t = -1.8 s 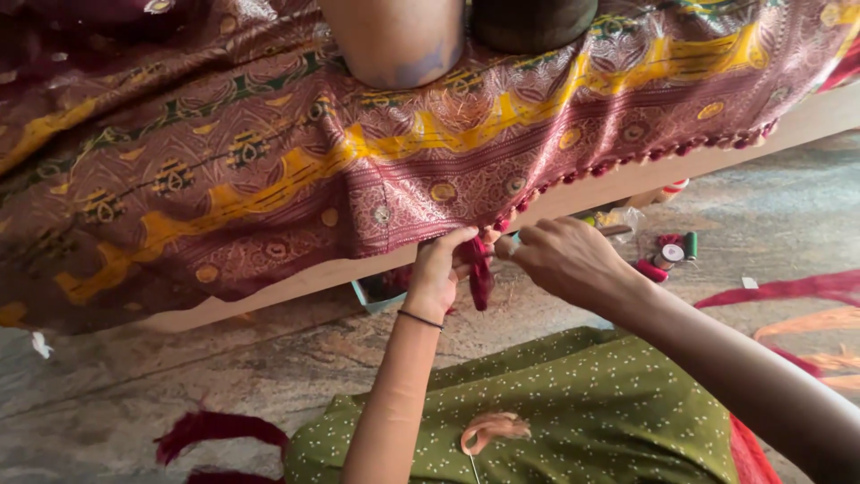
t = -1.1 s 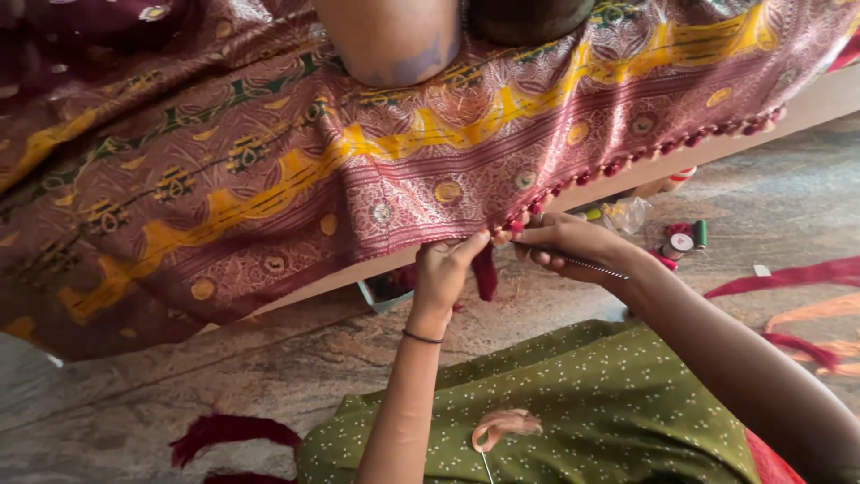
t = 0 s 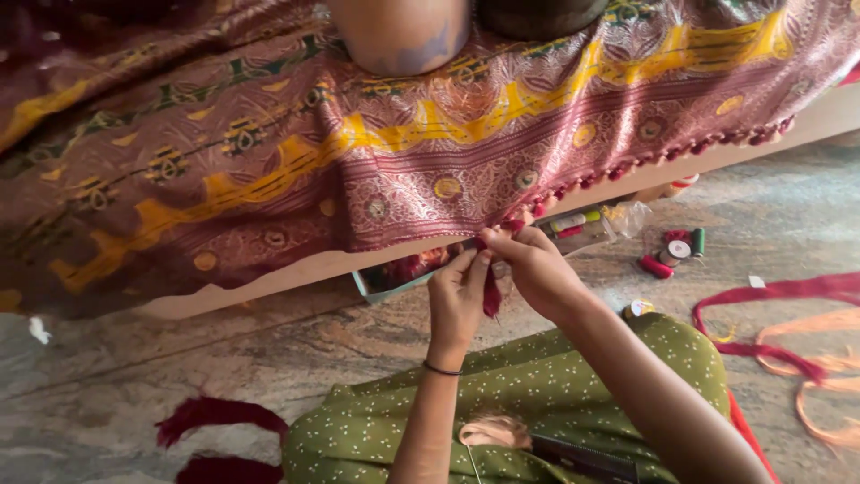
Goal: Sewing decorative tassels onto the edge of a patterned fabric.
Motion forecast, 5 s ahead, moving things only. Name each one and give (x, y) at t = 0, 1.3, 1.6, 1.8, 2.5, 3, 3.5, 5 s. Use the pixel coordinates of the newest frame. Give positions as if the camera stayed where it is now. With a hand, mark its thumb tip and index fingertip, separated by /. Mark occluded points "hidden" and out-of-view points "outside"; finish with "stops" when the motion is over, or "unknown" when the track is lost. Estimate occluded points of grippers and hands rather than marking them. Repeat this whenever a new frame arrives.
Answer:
maroon thread bundle with needle: (490, 289) (478, 265) (485, 278) (481, 287) (477, 293) (482, 281) (485, 293) hidden
maroon and yellow patterned fabric: (390, 145) (372, 144) (381, 140) (381, 143) (384, 146) (383, 150) stops
left hand: (482, 254)/(490, 256) (474, 246)/(486, 249) (477, 244)/(483, 245) (476, 245)/(480, 246) (472, 255)/(473, 256) (475, 253)/(477, 254) (481, 254)/(481, 257) (466, 261)/(459, 248)

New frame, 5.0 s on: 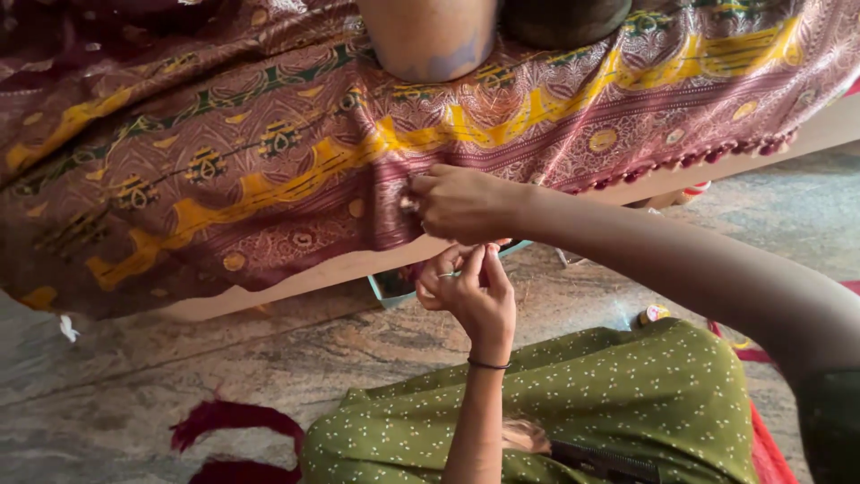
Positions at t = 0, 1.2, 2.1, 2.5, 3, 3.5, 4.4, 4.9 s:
maroon thread bundle with needle: hidden hidden (507, 277) (501, 279) (494, 282) (502, 280) (516, 276) (520, 266)
maroon and yellow patterned fabric: (423, 145) (418, 141) (419, 144) (412, 146) (404, 151) (421, 142) stops
left hand: (495, 249)/(487, 237) (501, 251)/(501, 252) (491, 252)/(502, 250) (492, 250)/(490, 246) (486, 253)/(482, 251) (505, 250)/(498, 248) (513, 245)/(511, 253) (505, 240)/(497, 238)
right hand: (451, 247)/(457, 236) (498, 239)/(491, 238) (518, 259)/(514, 246) (488, 237)/(474, 234) (496, 251)/(486, 238) (525, 255)/(515, 243) (524, 241)/(523, 237) (523, 232)/(516, 233)

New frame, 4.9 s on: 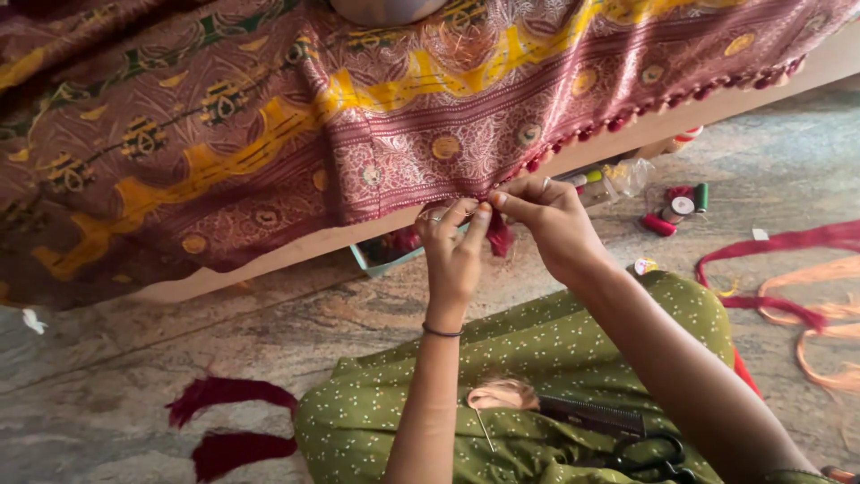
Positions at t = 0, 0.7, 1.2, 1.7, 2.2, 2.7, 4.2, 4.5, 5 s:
maroon thread bundle with needle: (499, 235) (492, 233) (488, 250) (493, 237) (492, 244) (490, 242) (490, 241) (491, 244) (475, 230)
left hand: (482, 209)/(475, 206) (471, 222)/(474, 194) (476, 206)/(480, 200) (481, 204)/(473, 199) (465, 200)/(461, 204) (486, 206)/(490, 203) (476, 204)/(473, 203) (479, 208)/(478, 207) (455, 200)/(457, 210)
right hand: (500, 199)/(493, 201) (492, 196)/(490, 200) (493, 213)/(495, 208) (494, 207)/(488, 198) (502, 207)/(504, 204) (502, 201)/(499, 197) (497, 212)/(496, 207) (500, 206)/(496, 207) (501, 196)/(496, 179)

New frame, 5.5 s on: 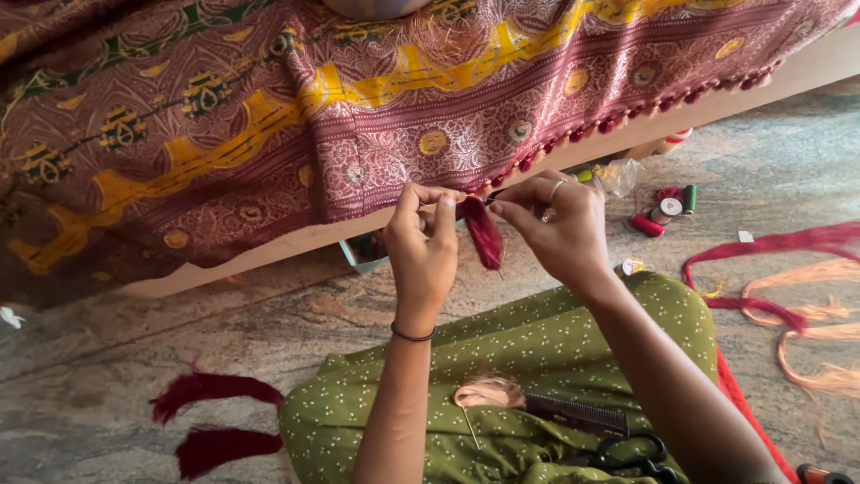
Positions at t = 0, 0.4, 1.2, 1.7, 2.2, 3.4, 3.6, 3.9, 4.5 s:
maroon thread bundle with needle: (484, 235) (479, 226) (490, 227) (486, 235) (487, 212) (490, 245) (488, 238) (481, 234) (483, 226)
black-handled scissors: (618, 456) (618, 456) (618, 456) (603, 457) (596, 457) (588, 292) (587, 291) (584, 293) (626, 241)
maroon and yellow patterned fabric: (371, 101) (371, 101) (371, 101) (387, 97) (390, 100) (376, 98) stops
left hand: (449, 194)/(449, 203) (449, 193)/(444, 206) (462, 180)/(476, 209) (482, 198)/(465, 175) (479, 189)/(466, 201) (452, 209)/(457, 213) (453, 210)/(456, 216) (455, 205)/(458, 207) (475, 196)/(487, 196)
right hand: (498, 205)/(501, 197) (504, 183)/(504, 180) (508, 174)/(503, 181) (634, 455)/(613, 433) (633, 467)/(616, 444) (612, 334)/(609, 341) (609, 331)/(605, 335) (602, 337)/(604, 342) (643, 301)/(649, 292)

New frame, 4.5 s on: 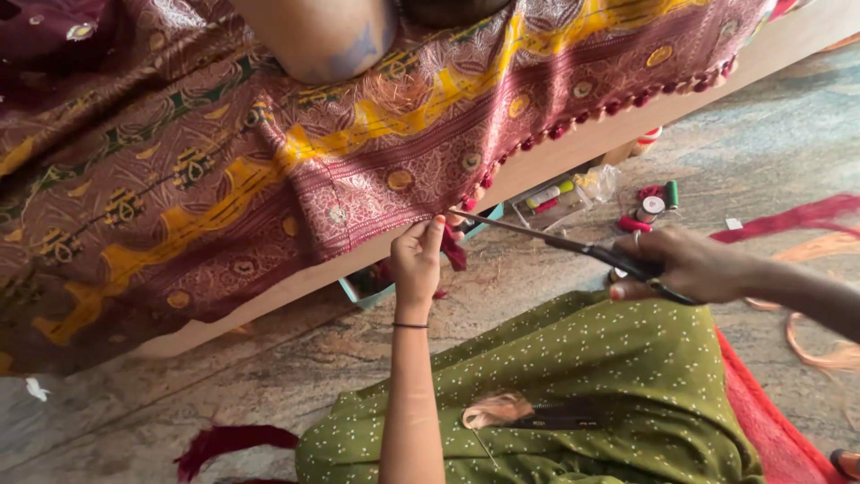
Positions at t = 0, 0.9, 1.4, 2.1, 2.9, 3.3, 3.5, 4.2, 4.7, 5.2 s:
maroon thread bundle with needle: (454, 249) (454, 272) (454, 266) (456, 270) (459, 277) (469, 306) (564, 324) (593, 320) stops
black-handled scissors: (578, 247) (547, 210) (551, 209) (552, 218) hidden hidden hidden hidden hidden hidden
maroon and yellow patterned fabric: (341, 148) (341, 148) (341, 148) (341, 148) (341, 148) (341, 148) (341, 148) (312, 154) (297, 152) (310, 138)
left hand: (442, 222)/(455, 220) (441, 237)/(454, 232) (441, 234)/(456, 233) (443, 235)/(455, 238) (436, 252)/(448, 246) (399, 264)/(412, 259) (392, 256)/(401, 252) (400, 248)/(397, 219) (413, 221)/(438, 221) (432, 204)/(455, 208)
right hand: (613, 302)/(622, 292) (582, 256)/(609, 223) (585, 256)/(608, 218) (593, 266)/(611, 227) (634, 449)/(636, 440) (520, 334)/(530, 342) (584, 342)/(585, 340) (573, 267)/(574, 256) (559, 128)/(534, 137) (643, 84)/(631, 84)

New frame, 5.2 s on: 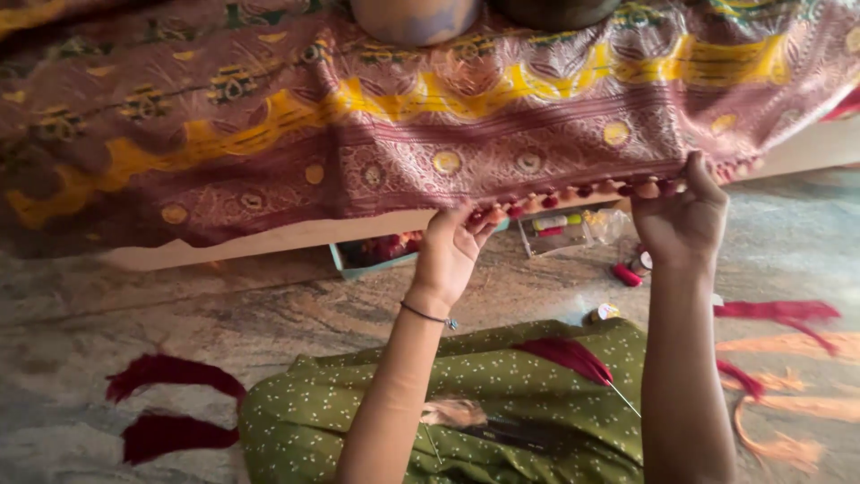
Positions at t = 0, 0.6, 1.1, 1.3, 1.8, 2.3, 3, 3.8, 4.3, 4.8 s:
maroon thread bundle with needle: (570, 356) (570, 356) (570, 356) (570, 356) (570, 356) (588, 333) (358, 404) stops
peach thread bundle with needle: (453, 413) (453, 413) (453, 413) (453, 413) (453, 413) (453, 413) (469, 399) (475, 313) (474, 284) (480, 285)
maroon and yellow patterned fabric: (390, 110) (405, 114) (417, 129) (412, 135) (294, 229) (294, 229) (294, 229) (387, 127) (388, 141) (392, 136)
left hand: (482, 206)/(502, 216) (497, 207)/(510, 220) (483, 208)/(518, 210) (484, 226)/(525, 237) (430, 383)/(440, 366) (442, 357)/(452, 354) (322, 370)/(340, 354) (458, 216)/(454, 218) (456, 238)/(453, 259) (457, 235)/(456, 254)
right hand: (708, 152)/(697, 149) (708, 153)/(698, 141) (821, 170)/(788, 153) (799, 224)/(782, 215) (669, 408)/(680, 408) (631, 367)/(619, 365) (458, 443)/(447, 434) (468, 300)/(462, 289) (470, 254)/(468, 245) (472, 253)/(469, 240)

